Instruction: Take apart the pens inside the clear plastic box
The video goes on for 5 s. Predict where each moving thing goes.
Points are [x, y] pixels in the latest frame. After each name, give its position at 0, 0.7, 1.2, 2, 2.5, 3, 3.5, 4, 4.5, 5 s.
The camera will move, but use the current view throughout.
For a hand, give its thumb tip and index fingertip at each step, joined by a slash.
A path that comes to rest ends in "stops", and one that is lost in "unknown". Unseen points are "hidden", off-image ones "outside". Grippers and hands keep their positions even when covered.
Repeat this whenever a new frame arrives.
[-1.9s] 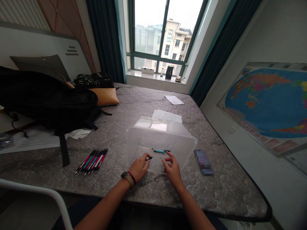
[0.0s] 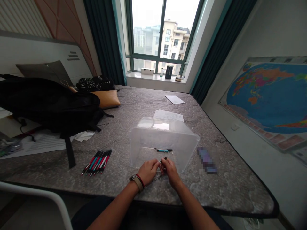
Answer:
white pen barrel: [158, 162] [158, 163] [155, 162] [154, 162] [148, 158] [146, 156] [143, 153] [144, 153] [148, 161] [147, 159]
black pen grip: [166, 158] [165, 160] [162, 161] [159, 161] [167, 156] [163, 155] [159, 156] [162, 155] [158, 161] [163, 159]
thin white pen refill: hidden hidden hidden hidden [158, 156] [153, 155] [150, 152] [151, 154] [153, 160] [152, 159]
left hand: [159, 162]/[159, 169] [158, 163]/[158, 168] [155, 163]/[156, 163] [155, 163]/[156, 163] [149, 161]/[150, 160] [153, 153]/[154, 156] [151, 150]/[152, 151] [152, 151]/[151, 153] [155, 158]/[156, 162] [156, 155]/[156, 159]
right hand: [162, 158]/[162, 165] [161, 159]/[162, 163] [160, 162]/[161, 161] [162, 160]/[162, 160] [171, 155]/[171, 154] [166, 158]/[165, 157] [162, 159]/[162, 158] [165, 157]/[165, 157] [162, 161]/[161, 159] [167, 158]/[165, 157]

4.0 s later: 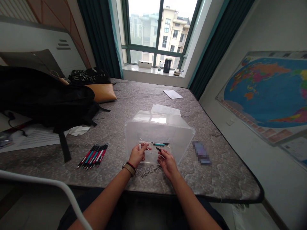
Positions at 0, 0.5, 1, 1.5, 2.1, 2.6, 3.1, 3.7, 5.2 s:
white pen barrel: [140, 147] [145, 155] [143, 153] [142, 151] [147, 153] [146, 153] [144, 151] [152, 158] [145, 155]
black pen grip: [158, 149] [155, 154] [159, 152] [166, 145] stops
thin white pen refill: [148, 148] [149, 154] [149, 152] [149, 149] hidden hidden hidden hidden hidden
left hand: [148, 144]/[147, 146] [152, 152]/[152, 155] [152, 149]/[152, 152] [152, 149]/[152, 151] [157, 155]/[153, 155] [155, 153]/[152, 154] [153, 149]/[153, 151] [161, 159]/[157, 166] [151, 153]/[157, 149]
right hand: [162, 151]/[161, 150] [159, 154]/[157, 153] [163, 152]/[162, 151] [167, 149]/[169, 145] [156, 156]/[155, 157] [157, 154]/[157, 156] [166, 151]/[167, 144] [159, 153]/[158, 152] [158, 155]/[157, 154]

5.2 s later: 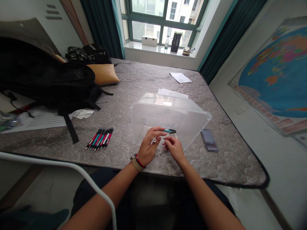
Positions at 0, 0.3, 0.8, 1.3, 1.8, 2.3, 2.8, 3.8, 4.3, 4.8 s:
white pen barrel: [153, 141] [151, 139] [155, 136] [161, 137] [160, 145] [163, 144] [165, 146] [177, 137] stops
left hand: [161, 138]/[167, 135] [158, 135]/[164, 132] [155, 130]/[160, 126] [153, 132]/[158, 132] [156, 137]/[161, 141] [153, 137]/[154, 137] [154, 142]/[151, 134] [158, 140]/[160, 138] [159, 145]/[160, 138] [163, 141]/[162, 148]
right hand: [165, 140]/[164, 139] [162, 142]/[161, 141] [165, 140]/[164, 138] [169, 138]/[169, 135] [167, 140]/[168, 138] [169, 138]/[169, 139] [167, 138]/[169, 142] [158, 147]/[157, 147] [160, 146]/[160, 147] [163, 143]/[163, 144]

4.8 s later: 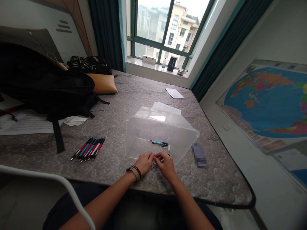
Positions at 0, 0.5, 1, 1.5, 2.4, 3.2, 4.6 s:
left hand: [155, 154]/[154, 162] [149, 147]/[150, 151] [155, 157]/[157, 158] [155, 157]/[157, 152] [148, 166]/[150, 166] [100, 152]/[97, 151] [150, 172]/[148, 168]
right hand: [155, 157]/[155, 157] [161, 156]/[159, 153] [155, 155]/[155, 158] [169, 150]/[163, 151] [149, 164]/[148, 166] [148, 169]/[148, 170] [154, 163]/[155, 174]

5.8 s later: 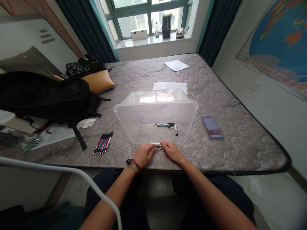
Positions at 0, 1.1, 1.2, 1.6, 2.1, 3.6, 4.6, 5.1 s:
black pen grip: [158, 146] [155, 143] [155, 142] [155, 142] [159, 147] [157, 146] [159, 146] [165, 139]
left hand: [156, 148]/[158, 148] [153, 145]/[153, 149] [152, 144]/[153, 146] [155, 146]/[155, 145] [159, 150]/[156, 149] [157, 148]/[159, 149] [158, 149]/[158, 153] [155, 146]/[155, 151]
right hand: [161, 143]/[164, 151] [160, 147]/[161, 147] [163, 143]/[163, 139] [161, 144]/[162, 146] [160, 144]/[163, 150] [158, 144]/[159, 148] [160, 145]/[162, 142] [167, 138]/[168, 134]

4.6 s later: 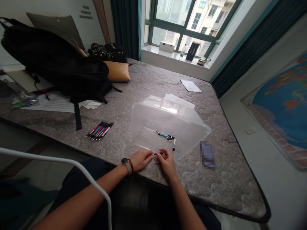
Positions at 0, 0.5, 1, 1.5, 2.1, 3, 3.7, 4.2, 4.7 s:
red pen barrel: [152, 155] [151, 152] [145, 149] [151, 155] [146, 150] [149, 150] [146, 143] [146, 142] [150, 148]
black pen grip: [155, 155] [164, 150] [163, 141] [162, 134] stops
thin white pen refill: hidden hidden hidden [154, 154] [150, 148] [159, 153] [159, 145] [170, 144] [170, 145]
left hand: [154, 157]/[152, 161] [153, 153]/[150, 158] [149, 147]/[148, 153] [154, 154]/[149, 160] [151, 150]/[148, 155] [152, 151]/[154, 154] [149, 145]/[152, 142] [149, 144]/[152, 137] [152, 150]/[156, 145]
right hand: [157, 154]/[159, 152] [166, 150]/[168, 146] [165, 151]/[171, 144] [160, 152]/[157, 152] [160, 155]/[160, 154] [166, 151]/[164, 155] [161, 154]/[161, 148] [163, 154]/[167, 146] [154, 155]/[151, 156]

